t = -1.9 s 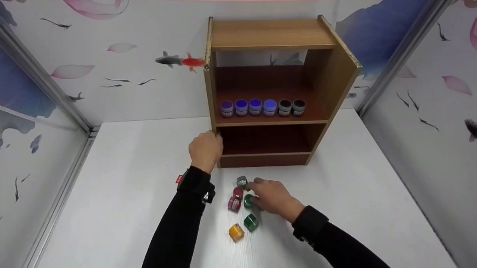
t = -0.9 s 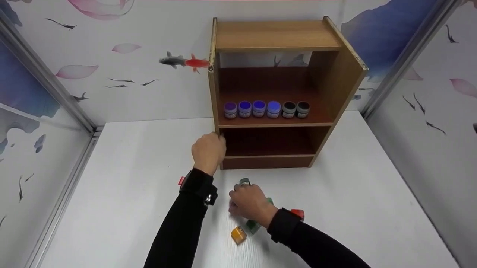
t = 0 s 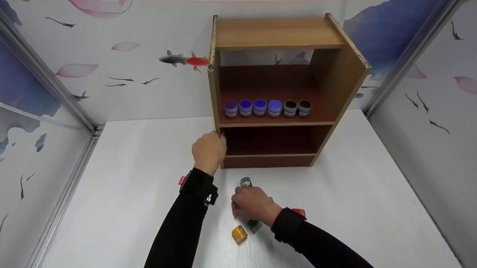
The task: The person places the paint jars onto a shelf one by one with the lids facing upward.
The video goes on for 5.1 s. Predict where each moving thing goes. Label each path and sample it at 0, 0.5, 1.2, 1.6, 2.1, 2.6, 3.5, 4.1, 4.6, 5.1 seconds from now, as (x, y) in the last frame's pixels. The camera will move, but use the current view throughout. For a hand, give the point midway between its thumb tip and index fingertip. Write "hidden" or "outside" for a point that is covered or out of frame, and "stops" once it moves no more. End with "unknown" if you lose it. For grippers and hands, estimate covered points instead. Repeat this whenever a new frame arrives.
magenta paint jar: hidden hidden (235, 206) (235, 206) (233, 205) (236, 201) (248, 187) (268, 176) (287, 162) (300, 150)
right hand: (240, 209) (240, 208) (236, 205) (236, 205) (235, 205) (238, 204) (247, 190) (267, 177) (285, 164) (298, 153)

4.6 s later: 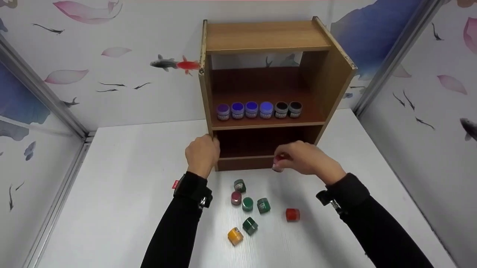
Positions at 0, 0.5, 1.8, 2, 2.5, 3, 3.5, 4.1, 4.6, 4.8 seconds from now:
magenta paint jar: (280, 162) (292, 151) (312, 111) stops
right hand: (278, 165) (290, 153) (310, 113) (310, 112) (309, 110) (309, 105) (308, 125) (284, 166) (269, 185) (264, 185)

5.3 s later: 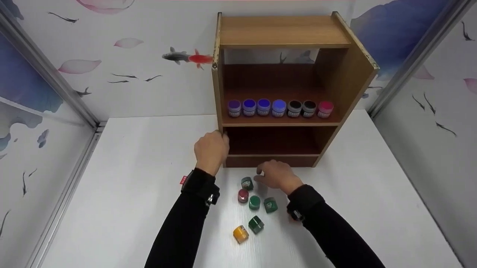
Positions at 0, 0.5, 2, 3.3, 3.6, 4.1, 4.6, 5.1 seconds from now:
dark olive green paint jar: (247, 184) (248, 182) (250, 182) (255, 170) (254, 159) (244, 146) (235, 144) (233, 143)
right hand: (259, 177) (253, 180) (251, 183) (255, 172) (254, 161) (245, 145) (236, 142) (233, 142)

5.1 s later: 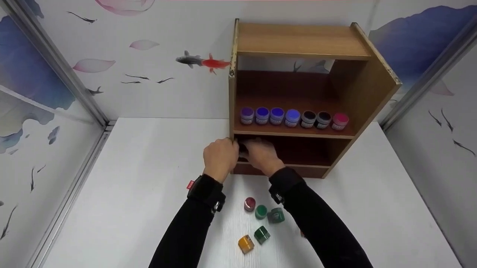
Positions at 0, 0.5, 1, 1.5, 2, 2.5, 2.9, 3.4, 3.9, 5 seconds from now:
right hand: (243, 149) (246, 149) (262, 158) (272, 177) (276, 189) (276, 196) (277, 204) (278, 207) stops

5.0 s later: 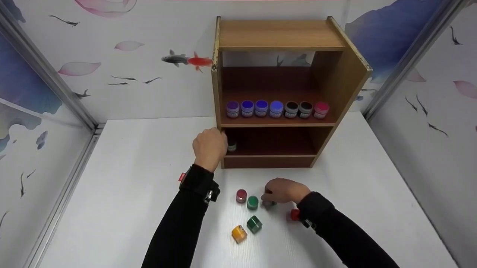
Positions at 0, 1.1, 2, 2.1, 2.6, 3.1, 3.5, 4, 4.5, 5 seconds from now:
green paint jar: (268, 201) (270, 196) (267, 178) (266, 174) (260, 159) (253, 150) (247, 146) (244, 144) stops
right hand: (269, 200) (272, 199) (267, 181) (266, 177) (261, 160) (253, 151) (248, 145) (246, 143) stops

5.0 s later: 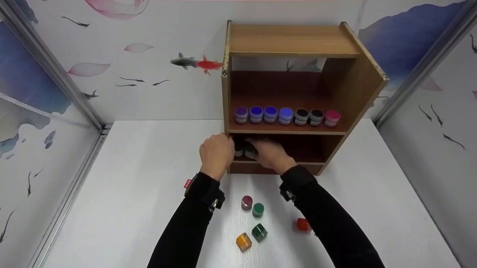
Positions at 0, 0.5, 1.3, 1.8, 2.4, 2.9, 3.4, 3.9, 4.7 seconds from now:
emerald green paint jar: (258, 210) (258, 210) (258, 210) (258, 210) (258, 210) (259, 210) (259, 209) (259, 209) (263, 200)
right hand: (250, 147) (260, 157) (267, 201) (261, 211) (260, 214) (261, 212) (262, 210) (263, 210) (266, 201)

